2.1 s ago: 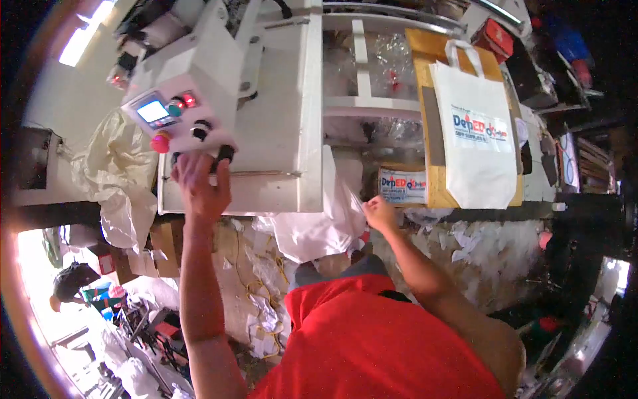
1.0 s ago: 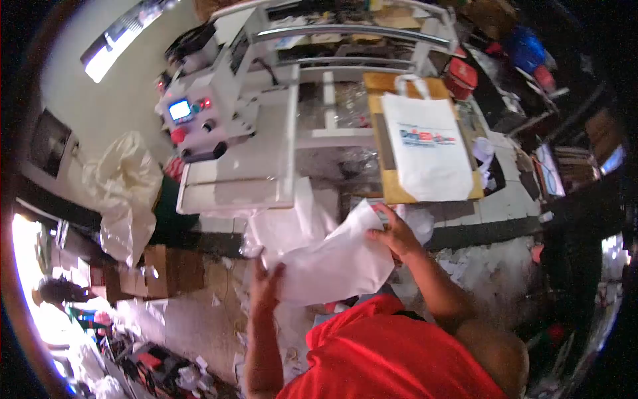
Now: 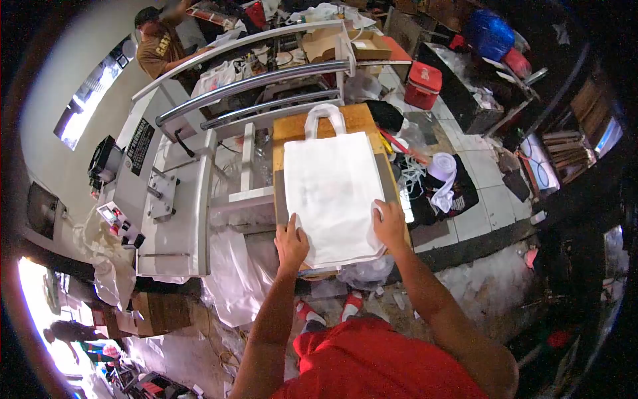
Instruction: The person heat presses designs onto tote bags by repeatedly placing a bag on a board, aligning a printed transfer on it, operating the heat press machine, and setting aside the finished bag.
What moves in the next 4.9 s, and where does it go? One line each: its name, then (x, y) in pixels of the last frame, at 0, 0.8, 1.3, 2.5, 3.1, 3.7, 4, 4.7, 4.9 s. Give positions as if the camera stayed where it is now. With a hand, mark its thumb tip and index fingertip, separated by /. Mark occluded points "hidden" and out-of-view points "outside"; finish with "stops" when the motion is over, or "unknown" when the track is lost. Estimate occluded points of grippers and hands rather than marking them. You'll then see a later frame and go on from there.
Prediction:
printed DepED logo transfer sheet: (316, 259) (316, 259) (316, 259) (307, 258) (326, 305) (327, 192) (333, 193) stops
left hand: (300, 229)/(294, 213) (264, 274)/(260, 267) (276, 335)/(275, 330) (287, 326)/(285, 321) (308, 308)/(306, 305) (299, 198)/(297, 194) (302, 204)/(294, 193) (309, 218)/(305, 204) (309, 217)/(305, 204)
right hand: (376, 209)/(377, 199) (418, 250)/(419, 249) (307, 262)/(305, 244) (311, 245)/(311, 243) (335, 294)/(331, 286) (374, 190)/(383, 176) (360, 209)/(363, 194) stops

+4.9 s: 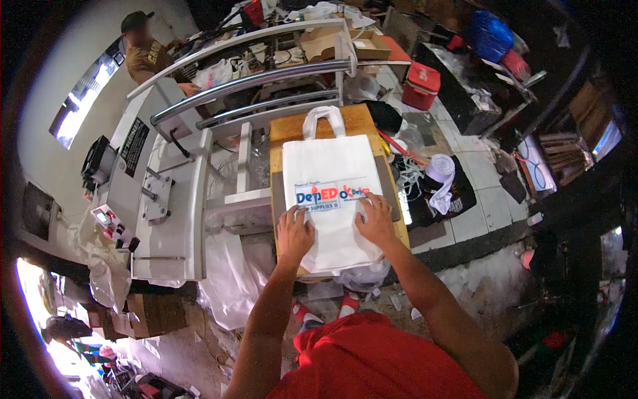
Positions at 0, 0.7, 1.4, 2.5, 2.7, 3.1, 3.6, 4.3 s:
white heat press head with control panel: (158, 198) (158, 198) (158, 198) (131, 215) (138, 216) (147, 206) (197, 197) (293, 183)
left hand: (308, 221)/(303, 207) (307, 222)/(303, 206) (305, 221)/(301, 207) (124, 260)/(117, 254) (130, 252)/(124, 247) (142, 249)/(139, 243) (193, 249)/(186, 243) (246, 290)/(247, 284)
right hand: (358, 214)/(362, 197) (360, 213)/(363, 196) (360, 212)/(365, 194) (331, 250)/(332, 247) (333, 250)/(334, 248) (333, 253)/(334, 250) (334, 253)/(335, 249) (267, 248)/(279, 229)

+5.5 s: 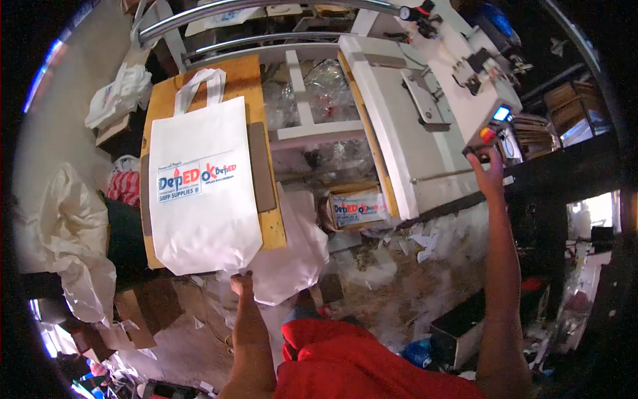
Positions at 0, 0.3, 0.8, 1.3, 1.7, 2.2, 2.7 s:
white heat press head with control panel: (429, 108) (410, 103) stops
white tote bag: (287, 254) (276, 259) (341, 355) hidden (198, 184) stops
left hand: (250, 268)/(239, 271) (241, 266)/(233, 267) (287, 358)/(279, 343) unknown
right hand: (469, 156)/(482, 150) (457, 244)/(477, 229) (420, 340)/(401, 324) unknown

